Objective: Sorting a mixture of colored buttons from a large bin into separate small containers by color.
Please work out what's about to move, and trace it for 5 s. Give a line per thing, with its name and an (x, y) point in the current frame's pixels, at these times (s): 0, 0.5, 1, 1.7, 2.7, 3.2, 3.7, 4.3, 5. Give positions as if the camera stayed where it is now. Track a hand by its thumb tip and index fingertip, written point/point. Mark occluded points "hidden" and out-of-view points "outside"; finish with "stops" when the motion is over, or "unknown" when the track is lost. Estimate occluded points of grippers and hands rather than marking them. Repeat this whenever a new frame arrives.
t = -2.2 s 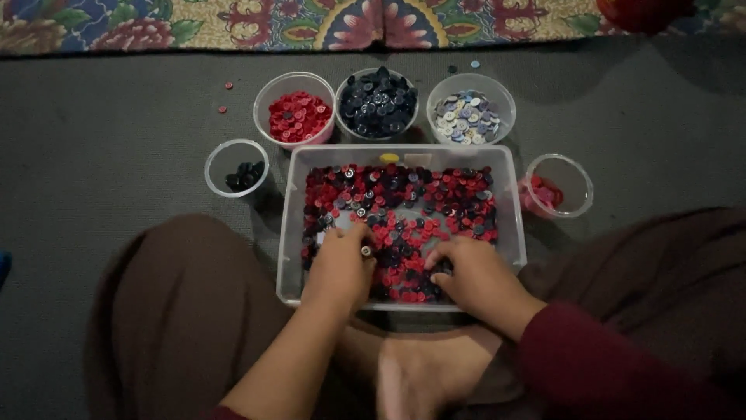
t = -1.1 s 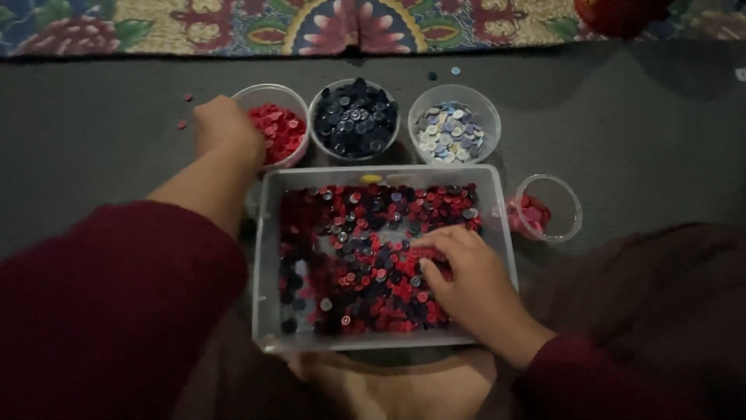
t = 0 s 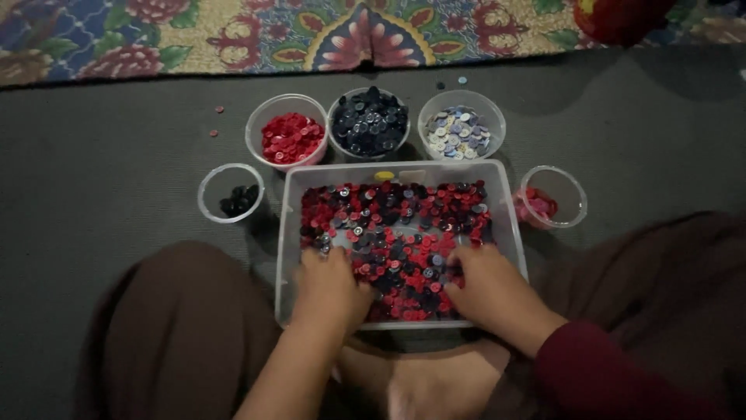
handful of red and dark buttons: (402, 280) (403, 235) hidden hidden hidden hidden hidden hidden hidden
dark navy button: hidden hidden hidden (389, 220) (348, 136) hidden hidden hidden hidden
left hand: (363, 287)/(342, 266) (414, 251)/(391, 232) (388, 250)/(381, 236) (390, 229)/(390, 224) (359, 145)/(352, 133) (370, 234)/(367, 223) (401, 223)/(393, 207) (390, 218)/(392, 213) (379, 217)/(375, 216)
right hand: (448, 288)/(452, 266) (411, 253)/(407, 239) (441, 251)/(436, 233) (423, 224)/(420, 208) (429, 201)/(424, 201) (420, 119)/(423, 121) (430, 225)/(425, 216) (417, 212)/(416, 197) (422, 206)/(420, 204)

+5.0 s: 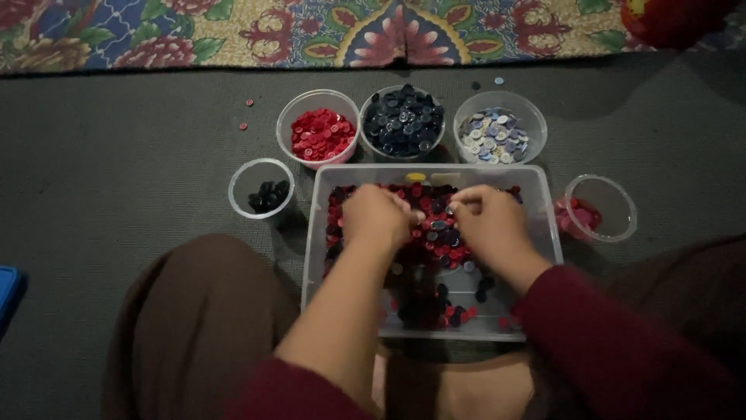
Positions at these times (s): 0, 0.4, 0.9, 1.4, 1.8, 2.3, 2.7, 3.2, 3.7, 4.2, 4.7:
left hand: (412, 219)/(407, 217) (404, 140)/(381, 128) (422, 213)/(418, 202) (422, 215)/(414, 203) (430, 213)/(417, 204) (425, 208)/(424, 208) (409, 117)/(383, 104) (428, 216)/(424, 213) (437, 229)/(437, 229) (397, 129)/(391, 133) (410, 203)/(409, 214)
right hand: (457, 209)/(454, 207) (450, 130)/(445, 125) (454, 222)/(448, 209) (460, 221)/(458, 216) (455, 131)/(454, 129) (452, 220)/(453, 207) (457, 209)/(456, 209) (478, 172)/(478, 178) (468, 241)/(469, 226) (465, 217)/(468, 209) (478, 168)/(473, 167)

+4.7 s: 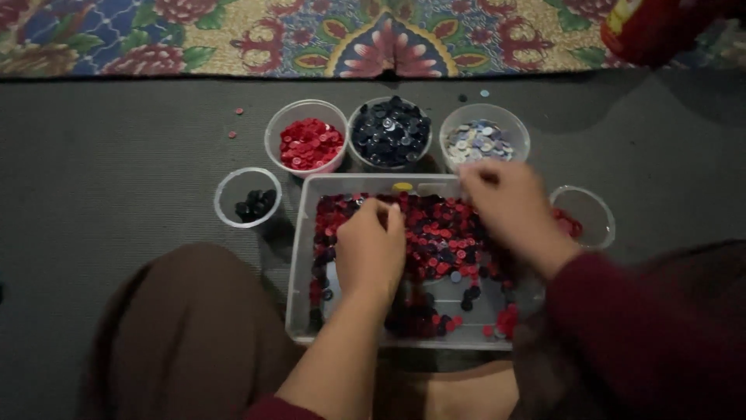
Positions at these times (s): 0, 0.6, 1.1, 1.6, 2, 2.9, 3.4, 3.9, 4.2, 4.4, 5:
dark navy button: hidden hidden hidden hidden (396, 231) (376, 136) hidden hidden hidden hidden hidden
left hand: (394, 211)/(394, 222) (414, 234)/(419, 226) (404, 230)/(398, 230) (407, 258)/(395, 253) (391, 235)/(393, 232) (389, 148)/(373, 135) (407, 265)/(399, 249) (383, 268)/(385, 267) (410, 255)/(407, 234) (404, 255)/(406, 234) (401, 241)/(402, 238)
right hand: (460, 176)/(456, 175) (444, 251)/(440, 233) (445, 234)/(448, 229) (423, 158)/(423, 154) (451, 213)/(452, 201) (460, 261)/(452, 244) (460, 265)/(452, 242) (446, 258)/(446, 245) (438, 256)/(436, 232) (445, 253)/(442, 241) (453, 249)/(453, 246)

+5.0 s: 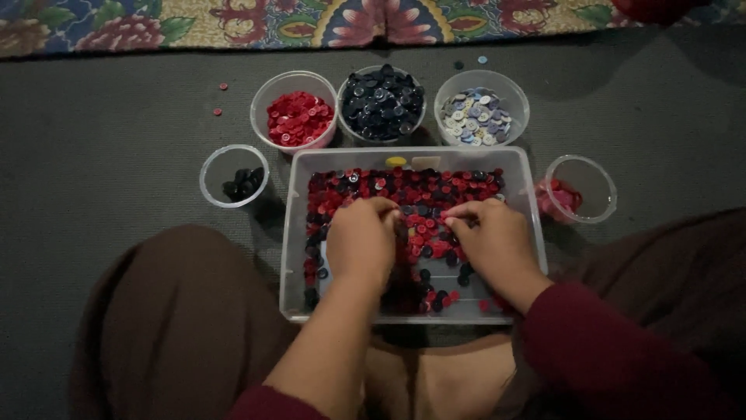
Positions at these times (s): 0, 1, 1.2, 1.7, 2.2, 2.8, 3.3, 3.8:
left hand: (397, 219)/(398, 217) (396, 227)/(397, 218) (388, 216)/(387, 211) (359, 220)/(365, 223) (362, 184)/(334, 168) (419, 265)/(424, 240) (412, 253)/(414, 249) (372, 195)/(381, 197)
right hand: (451, 227)/(450, 224) (465, 231)/(463, 229) (452, 220)/(450, 219) (369, 114)/(370, 97) (459, 251)/(452, 237) (448, 265)/(445, 234) (443, 257)/(440, 250) (447, 256)/(442, 251)

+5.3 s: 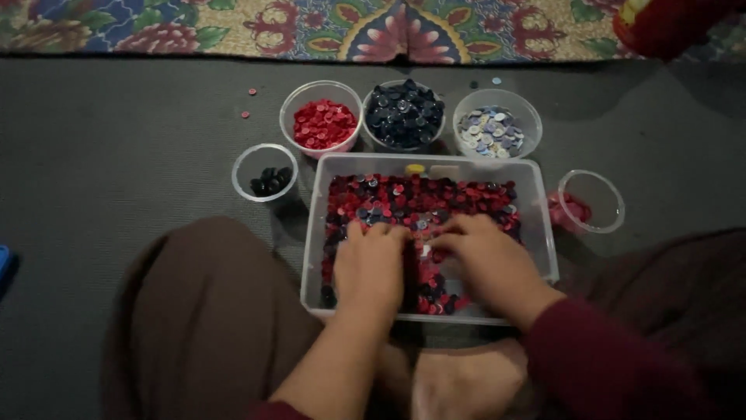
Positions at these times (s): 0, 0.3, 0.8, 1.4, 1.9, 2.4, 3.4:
left hand: (394, 252)/(408, 240) (376, 246)/(372, 233) (403, 240)/(403, 225) (408, 232)/(409, 228) (407, 218)/(408, 211) (332, 132)/(341, 142) (401, 251)/(399, 239)
right hand: (454, 269)/(435, 251) (481, 247)/(473, 230) (458, 258)/(455, 241) (436, 254)/(431, 242) (423, 249)/(420, 226) (425, 245)/(420, 234) (439, 261)/(420, 224)

